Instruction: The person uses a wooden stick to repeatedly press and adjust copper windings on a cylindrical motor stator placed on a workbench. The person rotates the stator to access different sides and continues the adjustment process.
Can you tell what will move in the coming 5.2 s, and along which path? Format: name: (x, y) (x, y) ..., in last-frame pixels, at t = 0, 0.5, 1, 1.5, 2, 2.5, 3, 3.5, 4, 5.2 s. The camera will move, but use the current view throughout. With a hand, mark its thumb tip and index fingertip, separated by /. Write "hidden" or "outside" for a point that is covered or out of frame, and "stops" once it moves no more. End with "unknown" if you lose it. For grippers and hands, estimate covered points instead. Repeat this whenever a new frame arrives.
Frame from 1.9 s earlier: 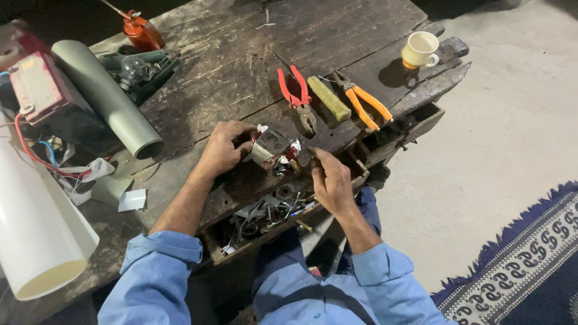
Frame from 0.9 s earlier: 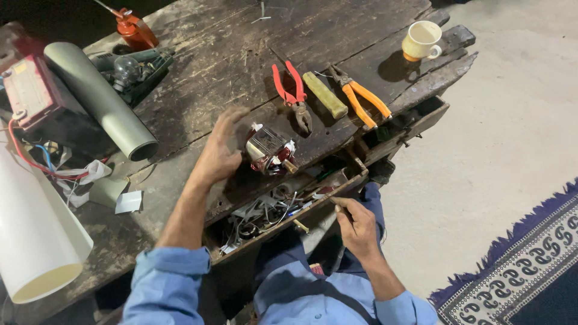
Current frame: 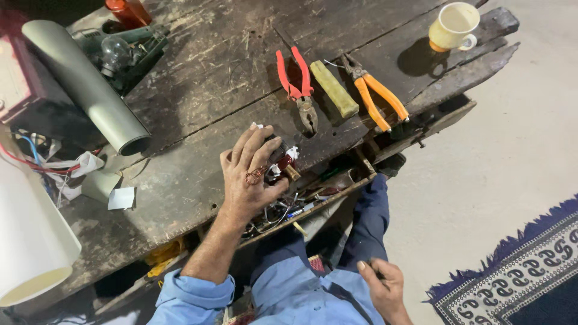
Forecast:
motor stator with copper windings and wooden peg: (274, 153) (264, 152) (264, 152) (264, 152) (264, 152) (269, 141) (270, 138) (272, 139) (275, 135) (276, 135)
thin copper wire strand: (350, 264) (362, 282) (337, 243) (271, 192) (293, 193) (299, 163) (289, 170) hidden hidden (329, 167)
left hand: (283, 180)/(278, 141) (294, 232)/(286, 226) (318, 251)/(313, 245) (245, 185)/(251, 196) (223, 154)/(212, 135) (261, 150)/(248, 116) (256, 140)/(266, 107) (241, 123)/(242, 108) (236, 116)/(229, 101) (256, 133)/(257, 111)
right hand: (360, 260)/(377, 278) (367, 295)/(367, 281) (356, 243)/(361, 242) (295, 211)/(283, 202) (303, 198)/(304, 192) (306, 183)/(311, 181) (296, 175)/(303, 175) (298, 166)/(293, 151) (307, 157)/(289, 148) (337, 170)/(343, 166)

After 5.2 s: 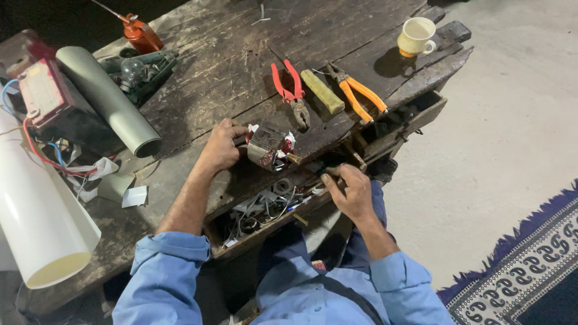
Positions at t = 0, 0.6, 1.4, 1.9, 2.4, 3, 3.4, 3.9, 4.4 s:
motor stator with copper windings and wooden peg: (270, 148) (281, 147) (279, 140) (271, 143) stops
thin copper wire strand: (318, 173) hidden hidden (398, 243) (292, 187) (300, 186) (300, 170) (291, 180) hidden
left hand: (252, 147)/(252, 128) (288, 175)/(273, 140) (299, 166)/(268, 120) (352, 218)/(346, 206) (284, 194)/(293, 212) (252, 162)/(255, 161) (263, 141)/(267, 117) (254, 126)/(259, 113) (248, 124)/(246, 113)
right hand: (325, 176)/(330, 172) (344, 188)/(348, 193) (370, 240)/(374, 244) (414, 254)/(415, 247) (297, 182)/(295, 175) (317, 186)/(321, 182) (308, 178)/(318, 177) (293, 182)/(300, 180) (294, 173)/(284, 164)

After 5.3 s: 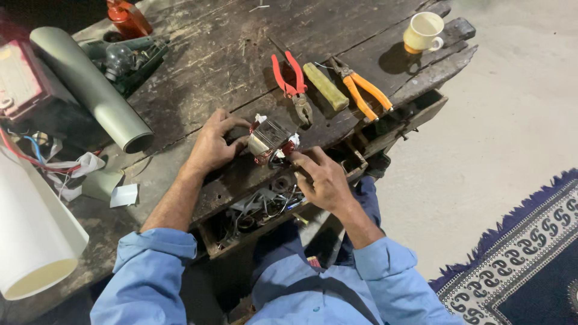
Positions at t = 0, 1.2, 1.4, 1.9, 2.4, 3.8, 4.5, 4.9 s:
thin copper wire strand: hidden hidden hidden hidden (372, 263) (284, 184) hidden hidden
left hand: (248, 142)/(248, 124) (240, 165)/(237, 114) (289, 175)/(286, 136) (289, 163)/(285, 130) (322, 223)/(316, 206) (256, 176)/(261, 186) (275, 169)/(253, 139) (258, 150)/(274, 118)
right hand: (299, 175)/(293, 156) (339, 211)/(349, 220) (339, 211)/(354, 225) (350, 242)/(367, 258) (374, 270)/(376, 265) (302, 200)/(304, 191) (310, 185)/(315, 180) (298, 179)/(309, 177)

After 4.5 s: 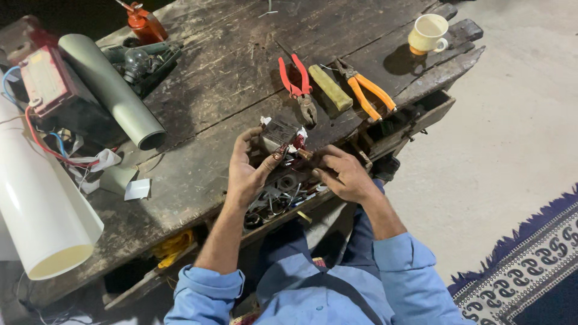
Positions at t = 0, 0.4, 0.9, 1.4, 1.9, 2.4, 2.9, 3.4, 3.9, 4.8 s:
left hand: (283, 156)/(263, 129) (266, 137)/(282, 109) (272, 134)/(281, 110) (255, 121)/(257, 111) (257, 123)/(250, 111) (254, 141)/(255, 133) (256, 140)/(263, 118) (245, 142)/(259, 119) (259, 140)/(263, 123) (298, 165)/(291, 124)
right hand: (316, 173)/(321, 169) (305, 167)/(315, 166) (299, 164)/(311, 162) (303, 165)/(302, 155) (309, 160)/(294, 151) (309, 165)/(294, 151) (323, 157)/(312, 141) (323, 158)/(311, 139) (333, 174)/(335, 169) (345, 196)/(359, 214)

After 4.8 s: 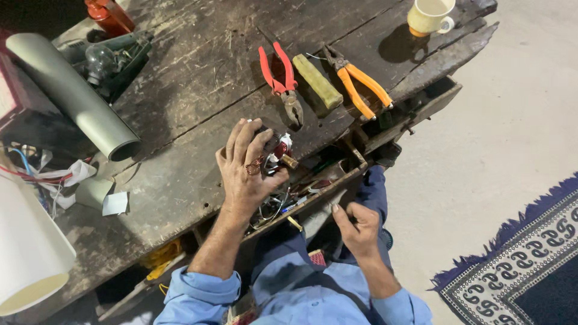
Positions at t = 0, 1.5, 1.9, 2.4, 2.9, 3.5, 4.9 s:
motor stator with copper windings and wooden peg: (268, 149) (258, 149) stops
thin copper wire strand: hidden (279, 190) (278, 197) (299, 187) (283, 181) (271, 179) hidden
left hand: (281, 175)/(269, 133) (271, 199)/(278, 213) (245, 174)/(252, 187) (223, 151)/(218, 132) (243, 149)/(259, 119) (239, 142)/(247, 110) (220, 149)/(227, 143)
right hand: (335, 205)/(350, 224) (287, 184)/(286, 177) (301, 205)/(296, 195) (315, 187)/(319, 181) (294, 188)/(300, 185) (280, 187)/(288, 181) (292, 180)/(275, 167)

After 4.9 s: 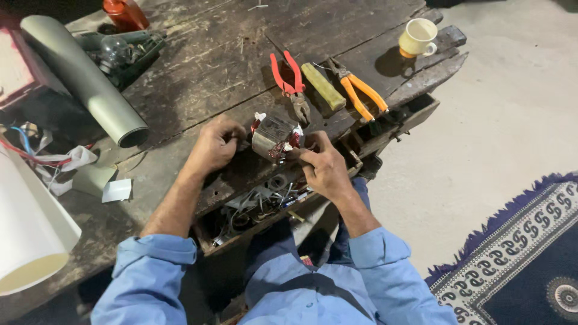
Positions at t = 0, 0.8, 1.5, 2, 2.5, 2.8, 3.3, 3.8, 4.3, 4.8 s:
motor stator with copper windings and wooden peg: (275, 137) (275, 139) (281, 138) (288, 138) (290, 131) (279, 130) (292, 152) (376, 201) (433, 185) (426, 181)
thin copper wire strand: hidden hidden hidden hidden hidden hidden (305, 208) (345, 245) (376, 232) (407, 236)
left hand: (238, 134)/(245, 129) (257, 134)/(255, 117) (256, 156)/(253, 107) (303, 162)/(292, 120) (302, 163)/(270, 112) (233, 174)/(199, 136) (232, 178)/(206, 136) (239, 185)/(222, 147) (236, 191)/(217, 153) (234, 193)/(217, 158)
right hand: (305, 165)/(292, 151) (335, 179)/(337, 175) (346, 193)/(354, 203) (351, 215)/(367, 231) (336, 205)/(367, 155) (274, 160)/(288, 94) (292, 192)/(307, 135) (396, 225)/(421, 168) (467, 218)/(427, 152) (460, 216)/(420, 154)

